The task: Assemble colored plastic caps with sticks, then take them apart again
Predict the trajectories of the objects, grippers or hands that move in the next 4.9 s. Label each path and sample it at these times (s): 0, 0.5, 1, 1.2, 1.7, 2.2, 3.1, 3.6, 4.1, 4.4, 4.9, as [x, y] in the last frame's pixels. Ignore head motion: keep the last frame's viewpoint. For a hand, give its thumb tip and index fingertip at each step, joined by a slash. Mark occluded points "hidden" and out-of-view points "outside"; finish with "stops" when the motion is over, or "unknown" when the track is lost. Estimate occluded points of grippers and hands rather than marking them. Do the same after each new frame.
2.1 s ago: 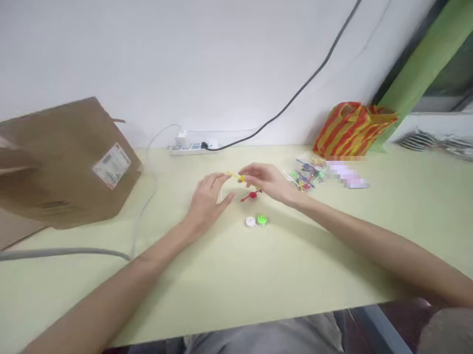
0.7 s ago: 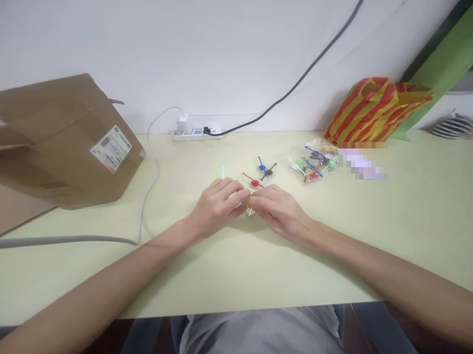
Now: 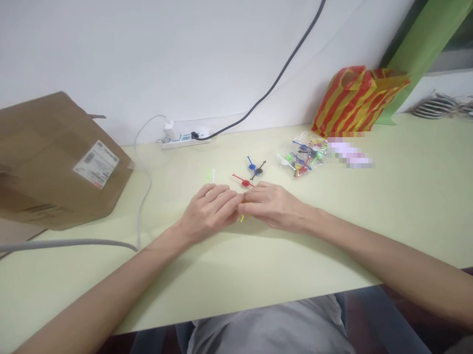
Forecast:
yellow plastic cap: [222, 194] [215, 187] [196, 175] [199, 178] [236, 202] [241, 202] [268, 198] [265, 205] stops
yellow arrow stick: [242, 214] [244, 195] [223, 182] [218, 179] stops
left hand: [238, 209]/[243, 205] [216, 188]/[211, 191] [202, 178]/[198, 184] [206, 179]/[200, 187] [248, 210]/[234, 209] [247, 206]/[240, 206] [248, 213]/[240, 203] [244, 217]/[242, 210] [242, 213]/[243, 210] [242, 214]/[244, 211] [243, 219]/[245, 200]
right hand: [246, 209]/[240, 217] [255, 194]/[251, 200] [216, 167]/[221, 171] [219, 168]/[225, 175] [239, 206]/[243, 210] [241, 209]/[244, 205] [277, 196]/[275, 201] [270, 206]/[270, 207] [267, 207]/[268, 207] [266, 207]/[267, 209] [259, 181]/[256, 184]

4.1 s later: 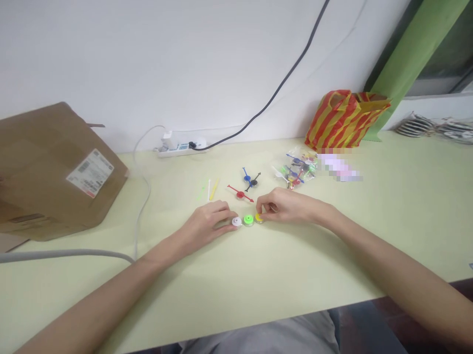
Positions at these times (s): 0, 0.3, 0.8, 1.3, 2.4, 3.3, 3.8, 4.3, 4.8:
red plastic cap: [240, 195] [240, 195] [240, 195] [241, 196] [232, 206] [232, 212] [224, 205] [226, 205] [245, 204]
red arrow stick: [240, 194] [240, 194] [240, 194] [240, 194] [227, 207] [243, 206] [223, 178] [211, 192] [211, 192]
left hand: [236, 226]/[238, 222] [236, 227]/[239, 223] [237, 232]/[240, 213] [226, 202]/[235, 217] [237, 211]/[242, 207] [238, 216]/[233, 216] [229, 207]/[225, 211] [233, 212]/[225, 212] [246, 225]/[244, 202]
right hand: [261, 220]/[262, 220] [261, 220]/[261, 221] [254, 194]/[251, 196] [246, 198]/[240, 197] [235, 213]/[239, 208] [246, 208]/[254, 220] [219, 177]/[222, 181] [221, 195]/[226, 202] [248, 204]/[244, 209]

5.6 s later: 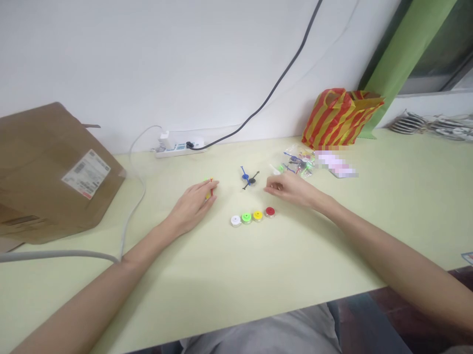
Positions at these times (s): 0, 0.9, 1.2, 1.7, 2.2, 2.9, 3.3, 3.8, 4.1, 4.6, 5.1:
blue plastic cap: [245, 177] [240, 175] [224, 168] [205, 188] [195, 182] [199, 186] [205, 191] [207, 195] [215, 201] [285, 205] [279, 207]
blue arrow stick: [245, 175] [238, 174] [225, 167] [210, 190] [223, 183] [212, 190] stops
left hand: [215, 197]/[219, 186] [212, 196]/[213, 175] [214, 195]/[213, 176] [210, 193]/[210, 192] [198, 184]/[200, 184] [205, 187]/[206, 187] [214, 193]/[202, 189] [217, 197]/[206, 193] [223, 205]/[213, 200] [235, 220]/[247, 202] [238, 227]/[256, 216]
right hand: [267, 190]/[274, 196] [242, 176]/[244, 177] [225, 166]/[226, 169] [204, 188]/[212, 189] [219, 180]/[221, 182] [216, 183]/[211, 177] [207, 192]/[205, 191] [209, 199]/[209, 191] [216, 206]/[213, 199] [288, 207]/[285, 208] [281, 209]/[274, 211]

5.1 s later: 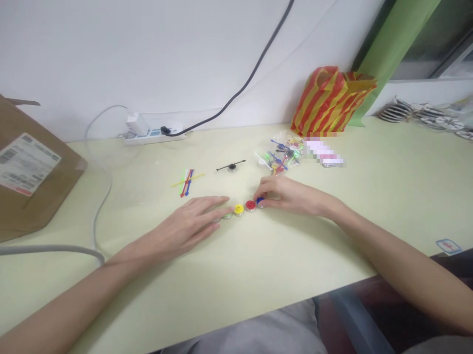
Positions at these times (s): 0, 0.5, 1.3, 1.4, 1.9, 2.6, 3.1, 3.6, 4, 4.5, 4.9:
black plastic cap: [231, 166] [231, 166] [176, 176] [173, 180] [173, 192] [167, 187] [164, 184] [234, 179] [272, 203] [269, 202] hidden
black arrow stick: [231, 165] [231, 165] [175, 171] [174, 178] [178, 190] [190, 177] stops
left hand: [215, 225]/[235, 212] [214, 222]/[230, 203] [181, 182]/[183, 167] [179, 182]/[188, 175] [177, 183]/[185, 195] [159, 171]/[161, 179] [172, 179]/[166, 180] [204, 210]/[210, 201] [217, 225]/[225, 209] [215, 226]/[226, 204] [223, 230]/[242, 210]
right hand: [263, 203]/[256, 205] [257, 195]/[254, 197] [178, 183]/[181, 172] [170, 189]/[177, 176] [169, 190]/[181, 190] [195, 173]/[194, 172] [171, 183]/[166, 181] [237, 181]/[238, 181] [274, 209]/[274, 205] [267, 214]/[260, 201] [239, 216]/[221, 196]

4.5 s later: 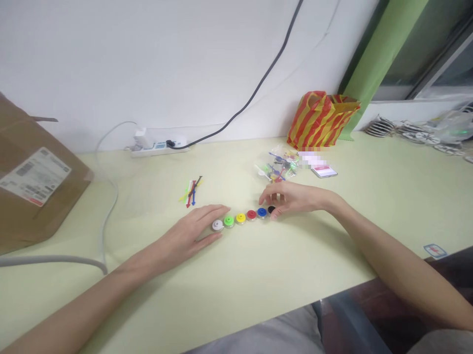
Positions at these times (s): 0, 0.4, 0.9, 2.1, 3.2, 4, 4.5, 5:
black plastic cap: [271, 209] hidden hidden [269, 219] stops
clear plastic bag: [271, 172] [271, 172] [271, 172] [271, 172] [265, 174] [258, 181] [250, 178] [271, 159]
bunch of colored caps with sticks: [273, 173] [273, 173] [273, 173] [273, 173] [269, 176] [260, 181] [255, 180] [267, 169]
left hand: [220, 233]/[230, 213] [228, 237]/[245, 218] [219, 236]/[244, 225] [222, 244]/[240, 218] [213, 230]/[220, 198] [213, 228]/[220, 197] stops
right hand: [269, 222]/[262, 209] [243, 223]/[225, 205] [240, 234]/[222, 212] [262, 227]/[252, 216] [269, 189]/[262, 168] [278, 170]/[277, 172] [268, 178]/[270, 167] [278, 149]/[276, 134]

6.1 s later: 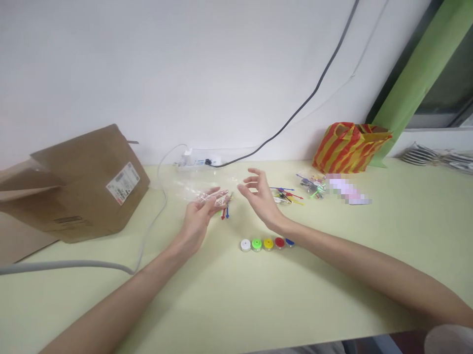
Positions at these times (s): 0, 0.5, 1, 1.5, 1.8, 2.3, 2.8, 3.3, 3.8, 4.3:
clear plastic bag: [208, 185] [215, 184] [214, 181] [184, 203] [188, 203] [192, 201] [194, 201] [194, 205] hidden hidden
left hand: [221, 194]/[223, 191] [217, 192]/[218, 189] [220, 197]/[209, 185] [174, 199]/[176, 187] [173, 202]/[179, 188] [176, 202]/[182, 191] [180, 195]/[181, 202] [204, 210]/[205, 196] [194, 206]/[200, 195] [209, 198]/[218, 196]
right hand: [239, 185]/[248, 171] [244, 187]/[250, 194] [241, 196]/[243, 202] [254, 187]/[252, 187] [260, 178]/[257, 178] [260, 177]/[257, 176] [261, 174]/[259, 175] [261, 181]/[256, 181] [287, 199]/[291, 197] [292, 188]/[296, 189]

